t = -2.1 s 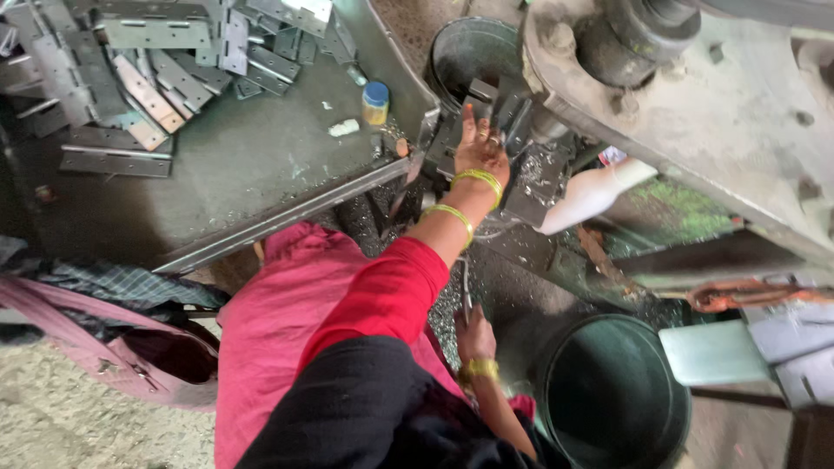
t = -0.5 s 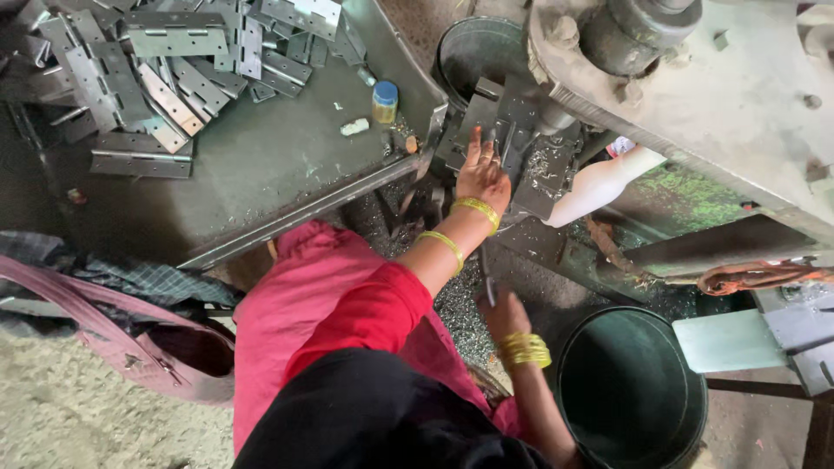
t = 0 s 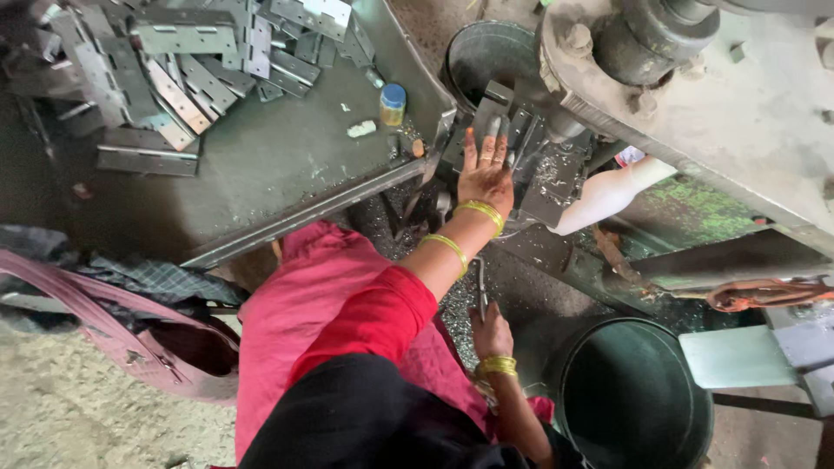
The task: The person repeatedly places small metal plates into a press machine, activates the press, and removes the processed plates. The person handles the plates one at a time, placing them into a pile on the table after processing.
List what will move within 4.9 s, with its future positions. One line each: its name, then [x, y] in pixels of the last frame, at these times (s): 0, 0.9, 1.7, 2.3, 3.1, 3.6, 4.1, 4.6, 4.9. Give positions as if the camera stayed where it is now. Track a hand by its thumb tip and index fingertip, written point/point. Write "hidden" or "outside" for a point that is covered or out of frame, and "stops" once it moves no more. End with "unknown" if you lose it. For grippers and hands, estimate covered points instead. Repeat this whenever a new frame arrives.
bent metal press lever: [481, 287] [499, 296] [486, 280] [489, 277] [489, 280] [486, 272] [500, 278] [479, 284] [488, 281]
steel hinge plate: [173, 104] [142, 127] [503, 164] [515, 135] [503, 132] [504, 150] [526, 159] [510, 155] [509, 147]
left hand: [504, 175]/[506, 152] [211, 148]/[165, 119] [487, 221]/[489, 201] [490, 187]/[487, 169] [493, 166]/[494, 140] [491, 197]/[487, 162] [517, 185]/[510, 168] [492, 198]/[499, 171] [492, 190]/[493, 169]
right hand: [471, 305]/[485, 308] [530, 289]/[536, 290] [479, 291]/[497, 276] [478, 304]/[490, 302] [474, 313]/[487, 312] [510, 289]/[523, 267] [495, 282]/[514, 274] [468, 302]/[482, 317] [476, 312]/[485, 322]

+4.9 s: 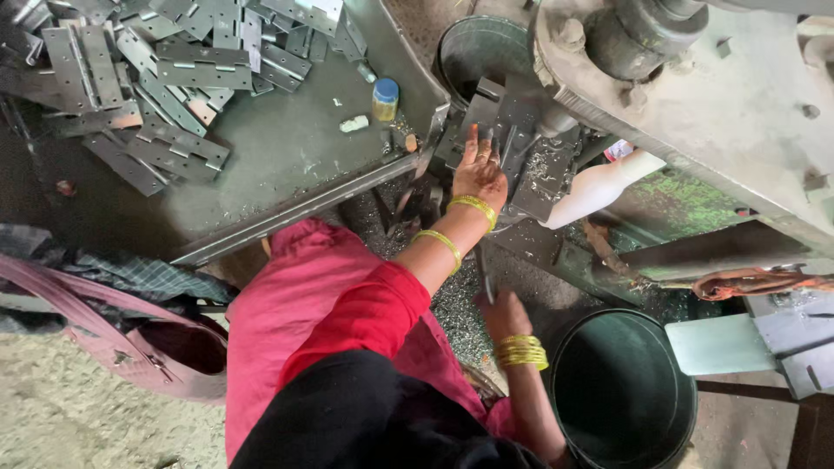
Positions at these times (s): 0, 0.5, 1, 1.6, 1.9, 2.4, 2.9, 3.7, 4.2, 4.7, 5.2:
steel hinge plate: [182, 152] [182, 152] [182, 152] [182, 152] [159, 151] [470, 182] [519, 133] [513, 134] [523, 125] [524, 123] [500, 219]
left hand: [490, 183]/[490, 163] [502, 166]/[503, 145] [496, 164]/[495, 146] [336, 172]/[342, 151] [199, 185]/[199, 168] [430, 182]/[443, 154] [492, 199]/[487, 197] [485, 183]/[487, 162] [498, 174]/[499, 153] [504, 149]/[507, 123] [476, 238]/[481, 230]
right hand: [473, 305]/[482, 315] [478, 296]/[495, 300] [471, 301]/[485, 306] [488, 312]/[503, 317] [479, 306]/[496, 308] [472, 297]/[491, 298] [484, 283]/[508, 280] [475, 299]/[491, 301] [478, 303]/[492, 306] [475, 303]/[489, 305] [519, 280]/[526, 264]

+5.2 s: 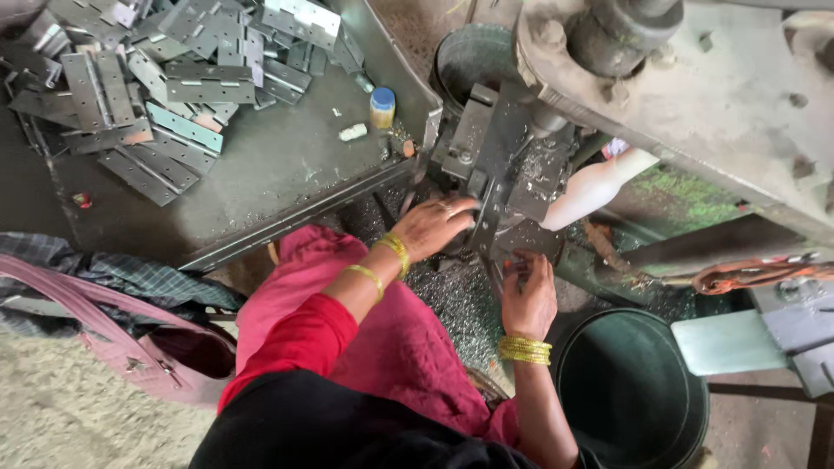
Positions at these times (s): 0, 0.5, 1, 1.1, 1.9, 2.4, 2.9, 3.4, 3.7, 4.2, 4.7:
steel hinge plate: [487, 208] [494, 170] [511, 152] [501, 148] [504, 138] [504, 121] hidden hidden hidden hidden hidden
steel hinge plate: [184, 134] [184, 134] [184, 134] [184, 134] [184, 134] [184, 134] [184, 134] [165, 160] [320, 169] [513, 176] [521, 123]
left hand: [470, 231]/[475, 223] [486, 203]/[475, 168] [487, 192]/[488, 170] [484, 183]/[487, 161] [489, 174]/[489, 143] [493, 154]/[490, 128] [363, 166]/[366, 146] [208, 186]/[197, 170] [315, 173]/[322, 152] [489, 205]/[495, 186] [496, 187]/[495, 171]
right hand: [514, 270]/[519, 254] [483, 276]/[497, 278] [479, 295]/[493, 299] [479, 295]/[496, 302] [479, 295]/[493, 298] [480, 294]/[495, 292] [485, 314]/[499, 314] [486, 311]/[502, 311] [484, 301]/[497, 300] [490, 281]/[515, 272] [485, 294]/[501, 291]

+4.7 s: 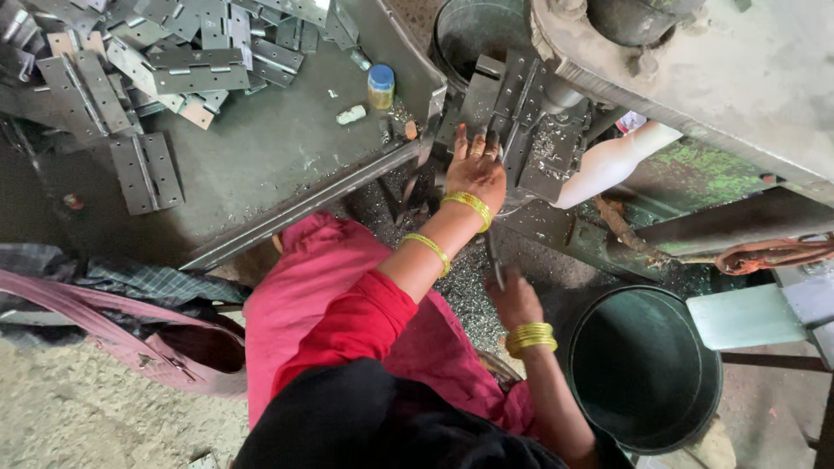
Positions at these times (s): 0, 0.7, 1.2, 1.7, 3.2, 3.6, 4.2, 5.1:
steel hinge plate: [517, 107] [504, 118] [512, 100] [512, 92] [512, 105] [507, 110] [507, 102] hidden
left hand: [491, 173]/[490, 156] [489, 169]/[487, 149] [499, 142]/[496, 122] [503, 130]/[500, 108] [497, 172]/[502, 144] [500, 154]/[493, 134] [493, 136]/[493, 105] [168, 183]/[118, 167]
right hand: [482, 282]/[498, 278] [480, 285]/[494, 286] [482, 286]/[494, 285] [480, 293]/[488, 291] [482, 277]/[495, 282] [483, 282]/[496, 281] [481, 288]/[494, 289] [521, 261]/[529, 255]

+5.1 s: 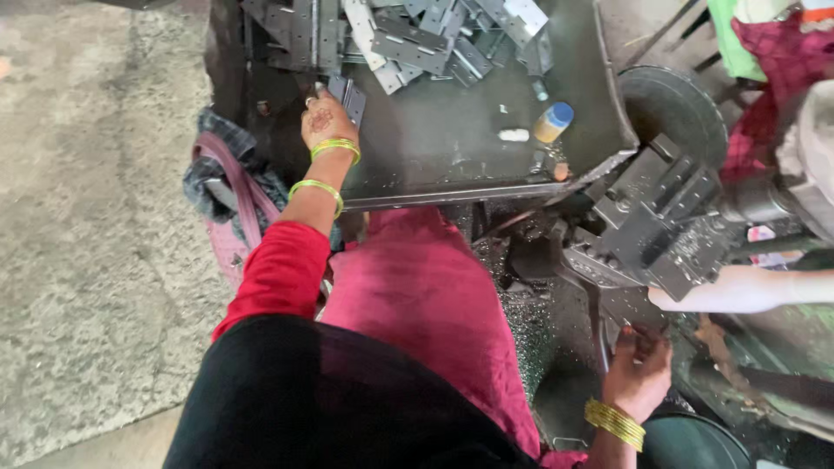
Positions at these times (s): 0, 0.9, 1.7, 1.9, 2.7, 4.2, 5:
bent metal press lever: [598, 332] [570, 319] [589, 312] [596, 304] [565, 321] [574, 304] [578, 319]
steel hinge plate: [339, 102] [703, 180] [695, 177] [695, 174] [696, 174] [666, 188] [673, 190]
left hand: [346, 120]/[318, 91] [637, 237]/[640, 218] [626, 231]/[642, 210] [640, 219]/[654, 197] [634, 190]/[618, 191] [612, 224]/[616, 208] [636, 209]/[644, 180]
right hand: [627, 331]/[636, 329] [556, 329]/[567, 335] [572, 329]/[590, 333] [581, 324]/[601, 328] [547, 334]/[558, 342] [557, 329]/[567, 336] [556, 344]/[566, 350]

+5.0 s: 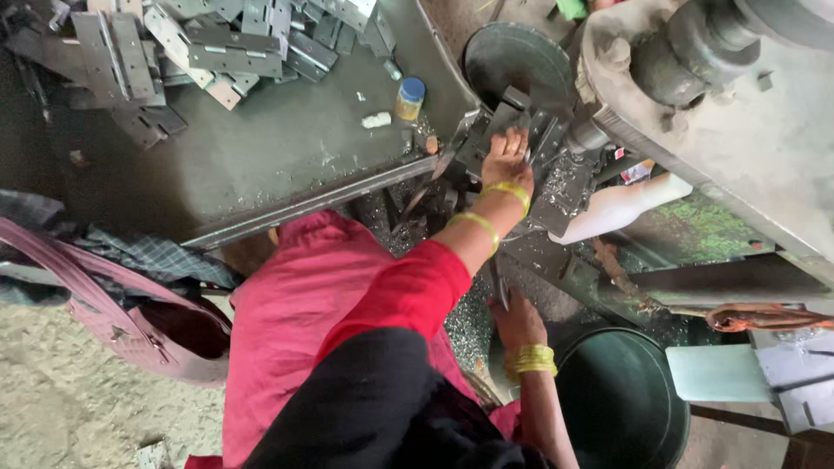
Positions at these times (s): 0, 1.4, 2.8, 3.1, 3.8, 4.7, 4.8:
steel hinge plate: [235, 52] [471, 190] [550, 128] [549, 133] [547, 141] [541, 188] [537, 172]
left hand: [516, 165]/[515, 135] [451, 162]/[461, 138] [502, 212]/[509, 188] [500, 195]/[507, 164] [513, 172]/[514, 150] [483, 198]/[500, 180] [496, 182]/[501, 176]
right hand: [486, 314]/[498, 315] [534, 270]/[542, 262] [480, 298]/[491, 304] [480, 301]/[490, 304] [475, 307]/[492, 312] [503, 284]/[513, 282] [496, 283]/[505, 277]

